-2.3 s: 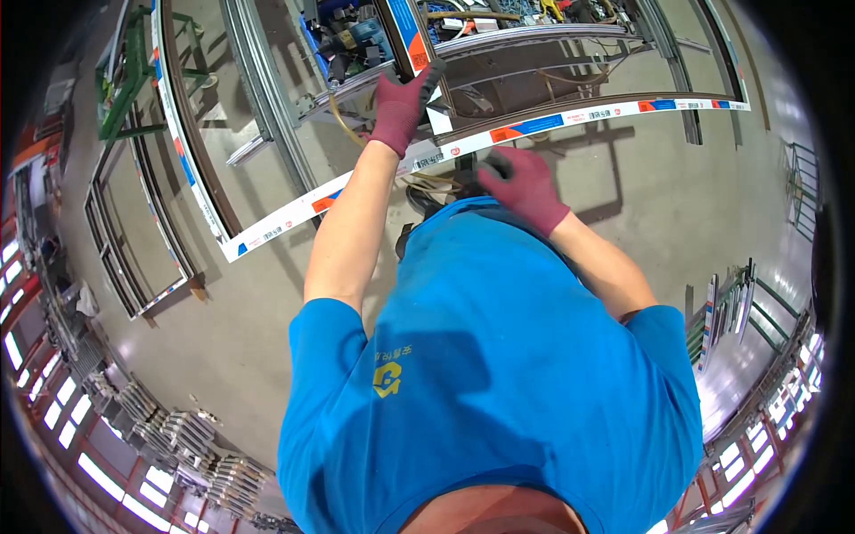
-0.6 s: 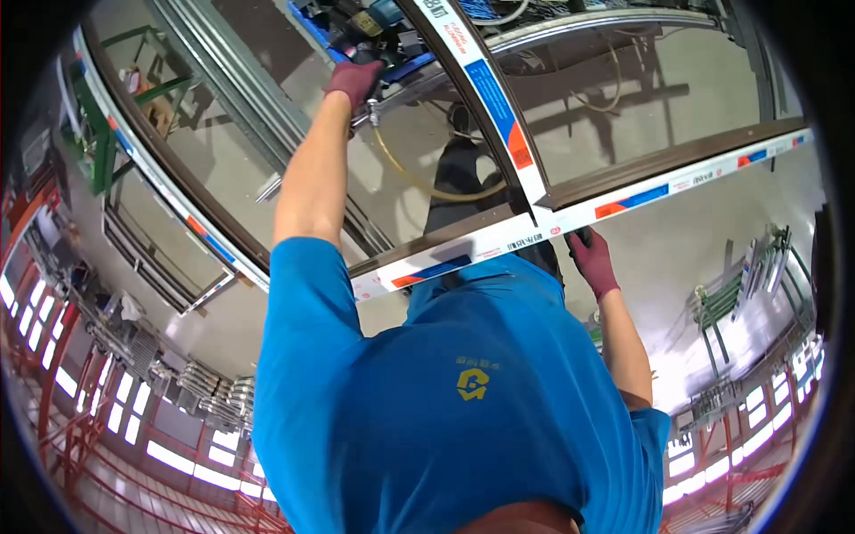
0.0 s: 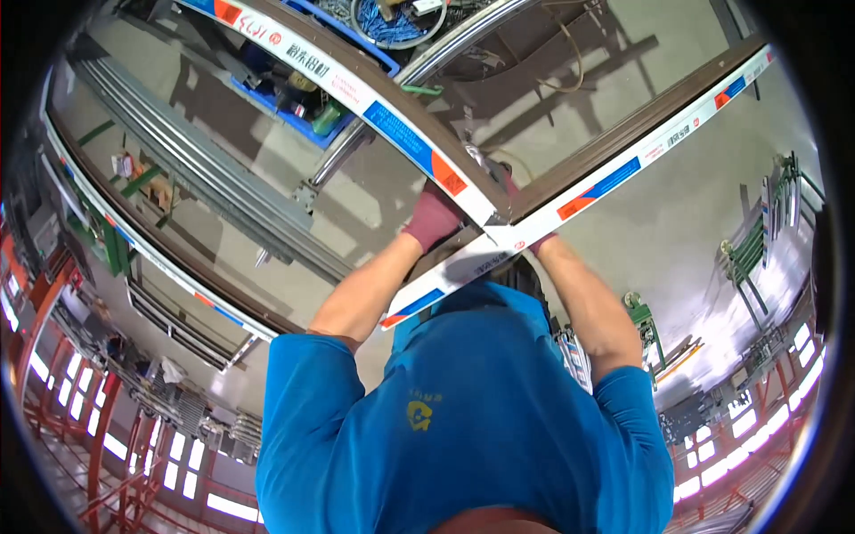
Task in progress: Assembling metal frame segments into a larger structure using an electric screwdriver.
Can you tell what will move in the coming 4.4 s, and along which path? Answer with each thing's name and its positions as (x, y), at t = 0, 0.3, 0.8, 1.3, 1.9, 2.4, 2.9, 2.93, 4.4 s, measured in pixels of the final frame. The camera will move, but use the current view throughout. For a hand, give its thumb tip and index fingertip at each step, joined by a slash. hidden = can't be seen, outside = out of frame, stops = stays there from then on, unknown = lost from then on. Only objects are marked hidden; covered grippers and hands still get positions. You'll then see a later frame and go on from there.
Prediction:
pneumatic screwdriver with air hose: (492, 171) (533, 172) (573, 194) (572, 200) (580, 247) (583, 336) (561, 345) (560, 345) (526, 282)
long blue screw: hidden hidden hidden hidden hidden (467, 284) (519, 320) (518, 319) (521, 248)
left hand: (471, 198)/(465, 175) (446, 161)/(445, 137) (413, 42)/(412, 29) (413, 30)/(405, 24) (310, 44)/(327, 31) (473, 289)/(476, 276) (523, 324)/(525, 315) (523, 323)/(524, 314) (506, 181)/(465, 152)
right hand: (487, 210)/(499, 171) (527, 212)/(523, 196) (574, 234)/(576, 223) (575, 242)/(576, 237) (576, 257)/(575, 249) (591, 358)/(584, 320) (569, 372)/(567, 339) (568, 372)/(567, 338) (538, 322)/(549, 290)

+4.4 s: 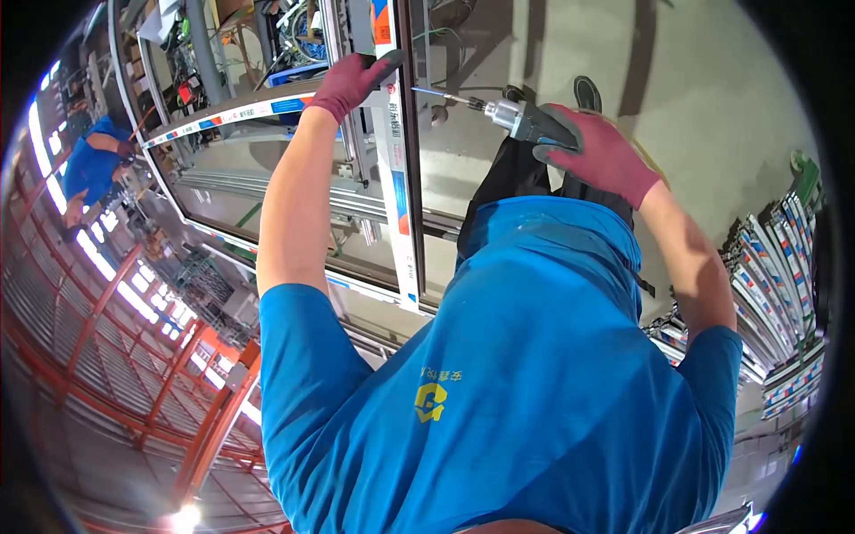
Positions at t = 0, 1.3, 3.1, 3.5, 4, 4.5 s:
pneumatic screwdriver with air hose: (524, 123) (510, 120) (518, 101) (506, 149) (516, 144) (523, 143)
long blue screw: hidden hidden hidden (387, 128) (417, 129) (427, 137)
left hand: (393, 61)/(378, 71) (365, 64)/(359, 66) (323, 67)/(324, 53) (389, 127)/(359, 104) (415, 145)/(419, 122) (426, 142)/(430, 127)
right hand: (550, 155)/(547, 112) (531, 150)/(530, 102) (541, 138)/(536, 90) (544, 187)/(528, 132) (559, 183)/(541, 122) (556, 183)/(543, 119)

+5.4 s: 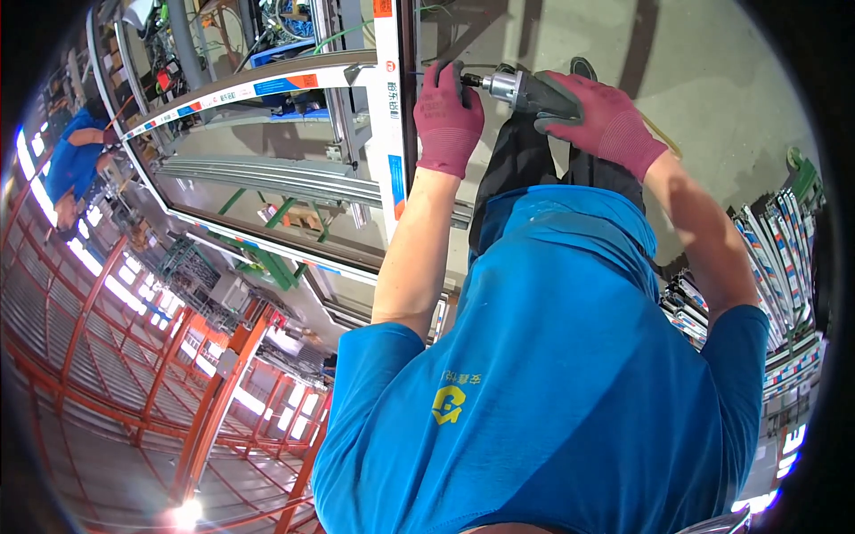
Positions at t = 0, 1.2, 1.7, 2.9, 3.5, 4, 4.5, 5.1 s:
pneumatic screwdriver with air hose: (524, 91) (517, 77) (505, 81) (530, 82) (374, 114) (348, 113) (320, 127) (320, 127)
short white profile strip: hidden hidden hidden hidden hidden (427, 190) (393, 72) outside
left hand: (469, 89)/(454, 65) (332, 54)/(339, 54) (331, 57)/(337, 58) (386, 100)/(405, 89) (345, 101)/(347, 101) (335, 96)/(329, 101) (254, 198)/(242, 186) (427, 77)/(401, 90)
right hand: (553, 126)/(545, 71) (542, 111)/(534, 56) (528, 109)/(528, 59) (545, 112)/(551, 73) (403, 207)/(386, 180) (406, 198)/(417, 174) (313, 58)/(329, 28) outside

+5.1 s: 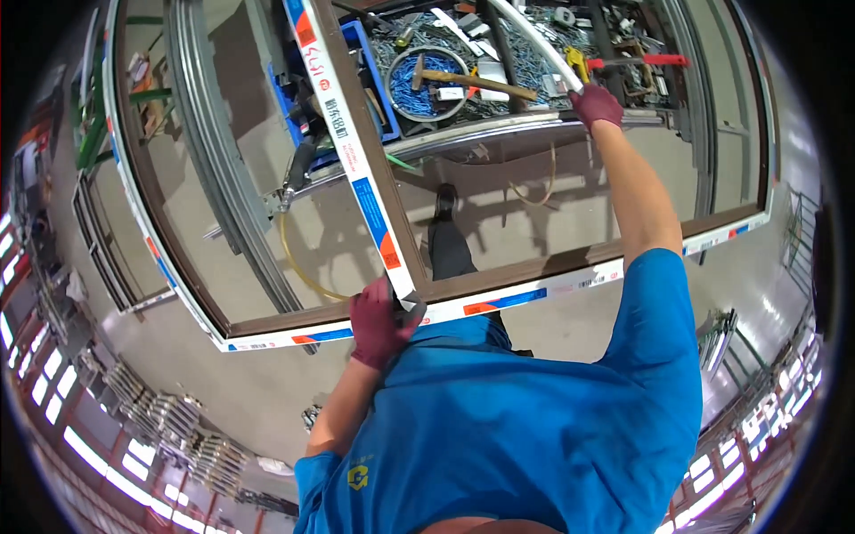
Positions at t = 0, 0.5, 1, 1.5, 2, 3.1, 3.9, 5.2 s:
short white profile strip: (541, 47) (578, 56) (565, 51) (589, 73) stops
long dark gray metal bar: hidden (254, 33) (254, 33) (257, 67) (209, 136) (302, 211) (356, 209) (375, 215)
long dark gray metal bar: hidden (269, 27) (269, 27) (264, 62) (221, 121) (444, 173) (463, 198) (360, 229)
left hand: (419, 312)/(395, 285) (426, 314)/(393, 282) (318, 89)/(282, 79) (302, 70)/(284, 72) (327, 226)/(311, 200) (350, 226)/(329, 201) (378, 208)/(370, 187) (422, 212)/(381, 191)
right hand: (575, 94)/(590, 93) (623, 100)/(626, 94) (564, 102)/(570, 81) (400, 78)/(404, 58) (267, 150)/(279, 132) (464, 172)/(455, 155) (489, 188)/(477, 185) (403, 211)/(403, 206)

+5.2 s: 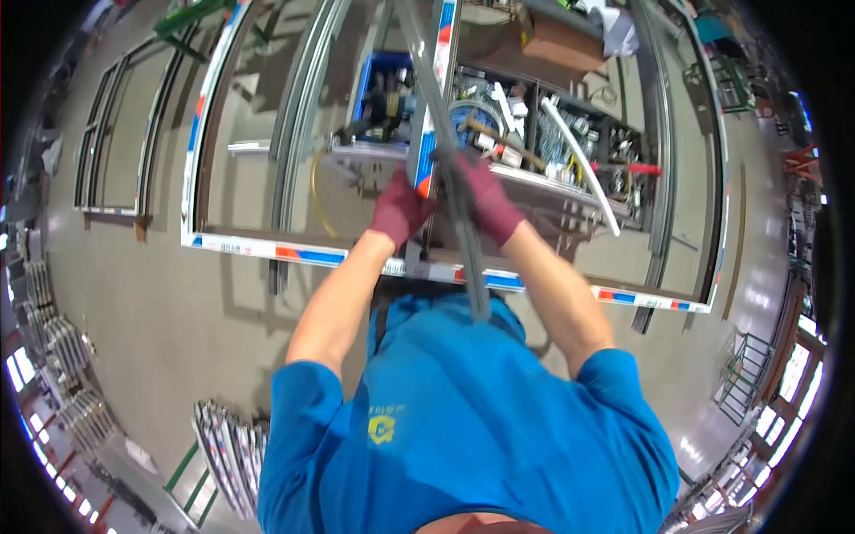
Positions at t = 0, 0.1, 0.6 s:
long dark gray metal bar: (442, 133) (401, 121) (357, 127)
left hand: (436, 197)/(410, 170) (419, 198)/(404, 176) (413, 206)/(418, 196)
right hand: (454, 157)/(446, 163) (405, 154)/(399, 164) (371, 168)/(370, 181)

